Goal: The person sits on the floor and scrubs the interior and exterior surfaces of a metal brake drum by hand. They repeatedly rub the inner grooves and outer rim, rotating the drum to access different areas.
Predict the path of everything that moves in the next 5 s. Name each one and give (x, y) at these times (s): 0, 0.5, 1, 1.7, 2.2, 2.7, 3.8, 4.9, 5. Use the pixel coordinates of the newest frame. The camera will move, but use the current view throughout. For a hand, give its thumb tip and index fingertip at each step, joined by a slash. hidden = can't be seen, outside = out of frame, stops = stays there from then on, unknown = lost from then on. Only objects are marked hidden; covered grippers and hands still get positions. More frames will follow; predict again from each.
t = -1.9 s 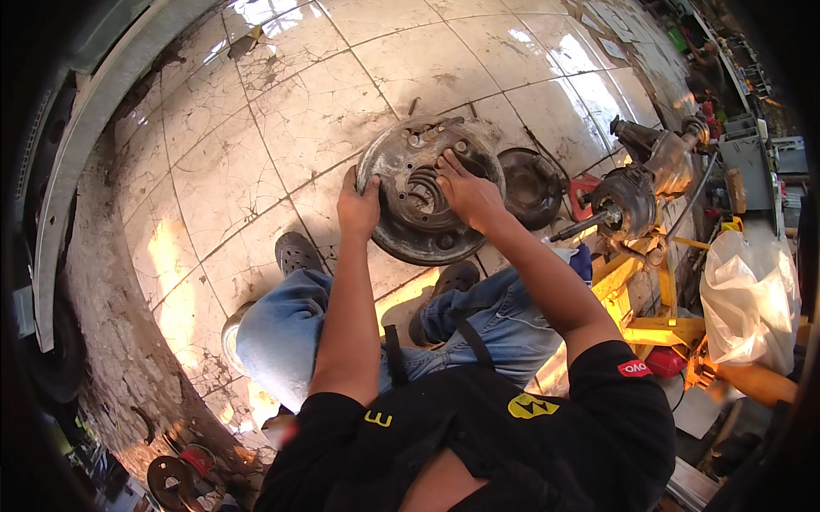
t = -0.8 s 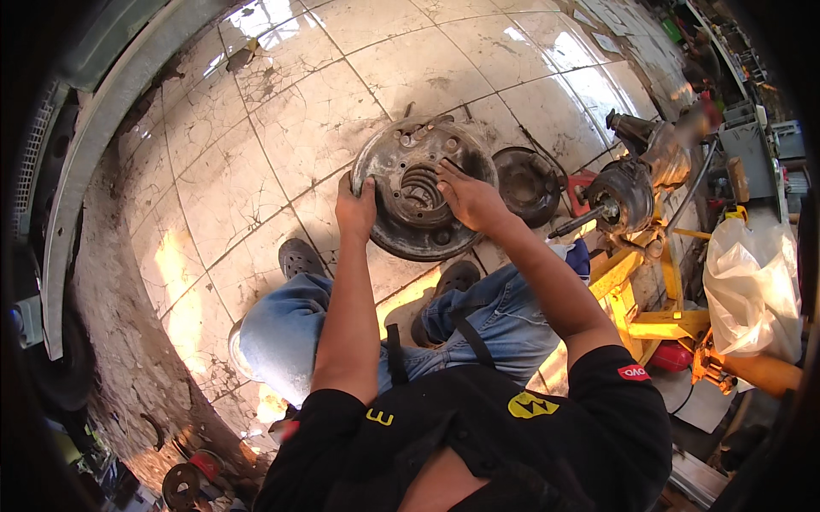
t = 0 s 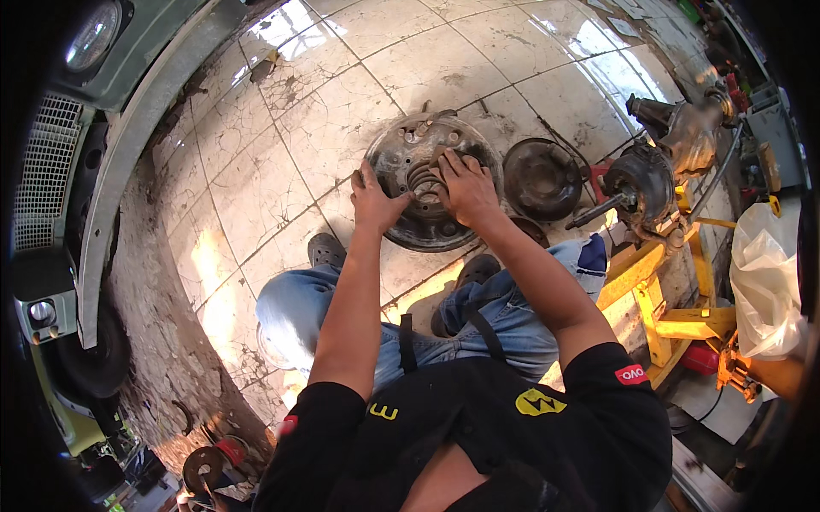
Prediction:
small piece of sandpaper: (446, 156) (450, 158) (438, 141) (464, 148) (479, 126) (478, 120) (456, 128) stops
right hand: (442, 186)/(444, 159) (451, 182)/(446, 157) (440, 164)/(439, 142) (465, 169)/(461, 149) (480, 133)/(477, 126) (460, 145)/(453, 129) (440, 145)/(440, 138) (436, 149)/(439, 140) (435, 148)/(443, 150)

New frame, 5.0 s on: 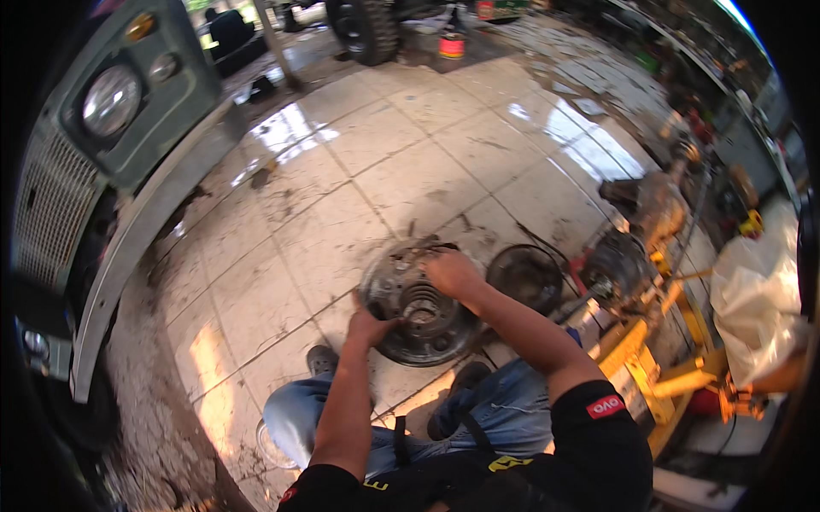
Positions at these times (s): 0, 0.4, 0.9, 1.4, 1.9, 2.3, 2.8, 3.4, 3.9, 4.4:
small piece of sandpaper: (442, 250) (436, 247) (436, 250) (440, 252) (439, 251) (437, 252) (453, 254) (445, 250) (452, 253) (458, 243)
right hand: (423, 270)/(431, 271) (419, 269)/(420, 264) (418, 270)/(417, 265) (425, 267)/(423, 264) (429, 263)/(427, 259) (438, 260)/(436, 257) (454, 260)/(449, 255) (446, 254)/(446, 247) (446, 264)/(446, 249) (464, 259)/(453, 245)

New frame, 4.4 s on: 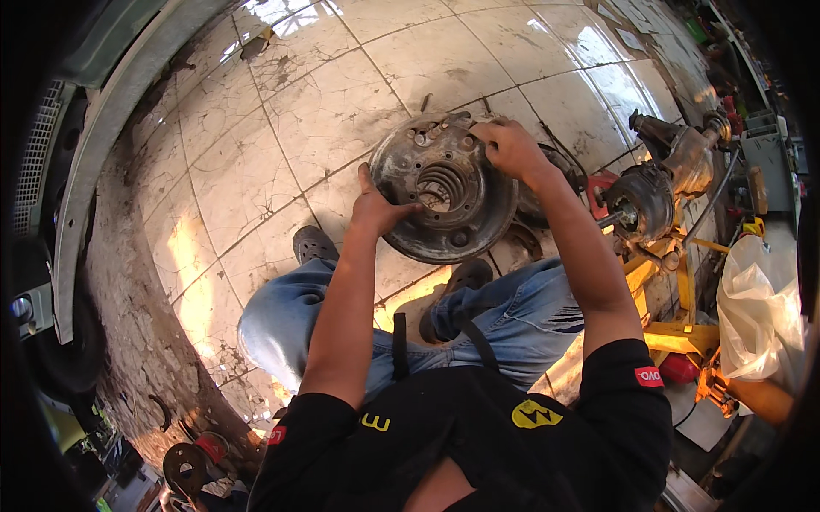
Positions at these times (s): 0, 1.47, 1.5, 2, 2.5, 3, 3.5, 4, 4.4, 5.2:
small piece of sandpaper: (484, 124) (472, 128) (472, 128) (488, 130) (489, 142) (487, 143) (489, 133) (476, 137) (459, 129) (469, 131)
left hand: (417, 208)/(356, 166) (399, 178)/(378, 174) (399, 178)/(379, 175) (386, 183)/(381, 187) (386, 176)/(352, 165) (450, 212)/(415, 157) unknown
right hand: (489, 144)/(478, 126) (486, 133)/(475, 119) (487, 135)/(477, 120) (491, 145)/(495, 129) (489, 152)/(499, 136) (485, 154)/(494, 139) (486, 151)/(489, 136) (476, 160)/(466, 140) (455, 154)/(451, 142) (468, 141)/(463, 135)

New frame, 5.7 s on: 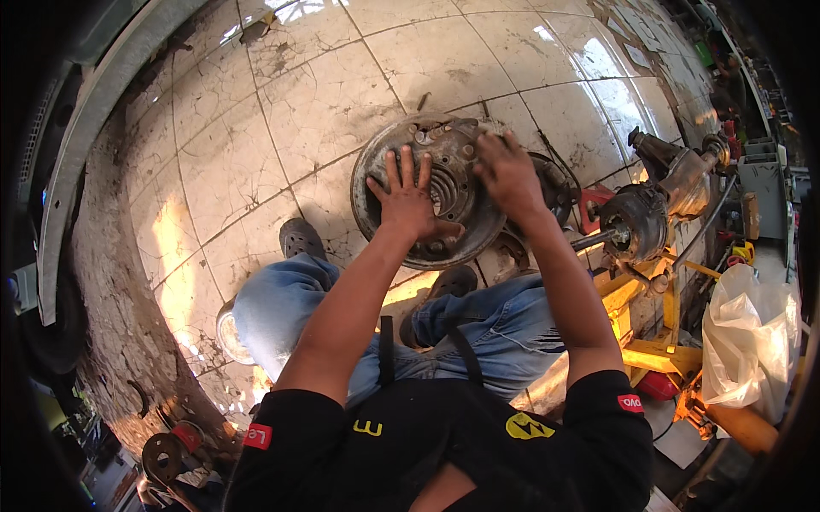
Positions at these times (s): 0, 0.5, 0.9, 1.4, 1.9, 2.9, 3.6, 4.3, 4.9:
small piece of sandpaper: (489, 133) (483, 140) (485, 144) (486, 140) (488, 145) (487, 139) (486, 150) (486, 148) (482, 158)
right hand: (479, 172)/(483, 141) (484, 193)/(476, 148) (462, 191)/(480, 152) (470, 169)/(477, 149) (474, 172)/(479, 153) (475, 167)/(477, 149) (472, 170)/(475, 152) (471, 171)/(475, 152) (467, 178)/(473, 156)

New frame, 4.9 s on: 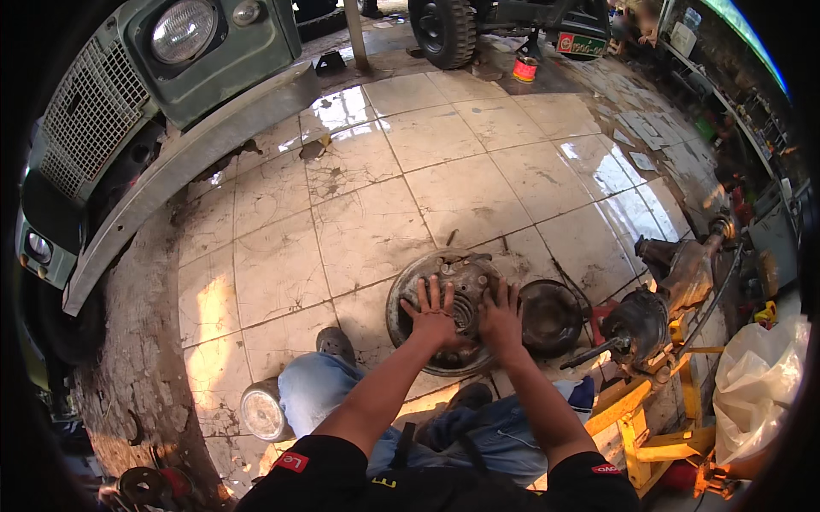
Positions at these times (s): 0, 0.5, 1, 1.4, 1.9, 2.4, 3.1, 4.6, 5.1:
small piece of sandpaper: (498, 287) (500, 277) (501, 278) (505, 271) (504, 275) (511, 274) (498, 280) (501, 280) (509, 266)
left hand: (472, 349)/(446, 287) (472, 339)/(449, 283) (411, 308)/(406, 310) (416, 314)/(410, 316) (412, 316)/(410, 316) (411, 313)/(407, 313) (413, 315)/(407, 316) (413, 318)/(409, 317) (419, 315)/(414, 313)
right hand: (485, 304)/(491, 286) (486, 300)/(491, 282) (488, 299)/(495, 281) (489, 298)/(496, 279) (489, 297)/(495, 280) (504, 295)/(508, 278) (484, 296)/(496, 283) (481, 298)/(492, 283) (487, 292)/(497, 276)

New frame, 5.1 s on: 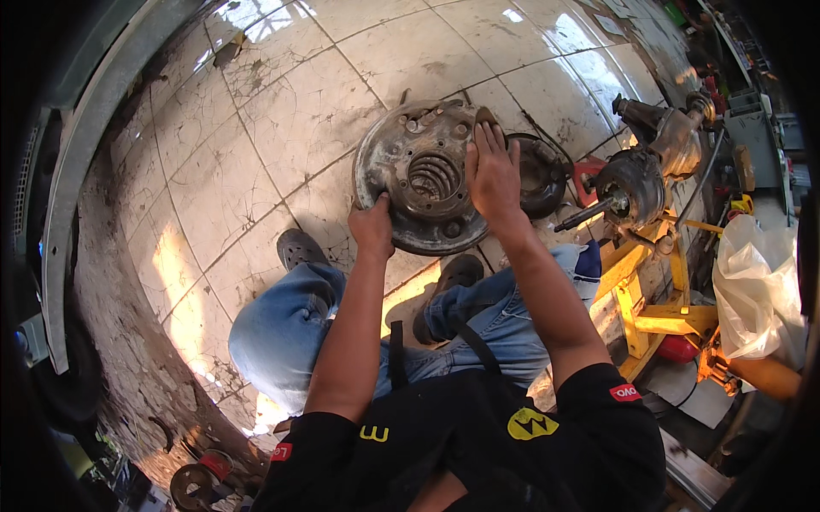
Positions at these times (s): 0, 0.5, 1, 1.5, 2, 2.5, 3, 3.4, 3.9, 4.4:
small piece of sandpaper: (484, 118) (443, 125) (446, 123) (446, 120) (450, 115) (447, 129) (467, 111) (451, 117) stops
right hand: (462, 151)/(470, 131) (426, 159)/(437, 124) (426, 158)/(442, 123) (451, 170)/(445, 122) (450, 171)/(444, 118) (453, 168)/(447, 123) (469, 153)/(462, 115) (445, 154)/(445, 117) (427, 169)/(437, 123) (445, 178)/(440, 121)

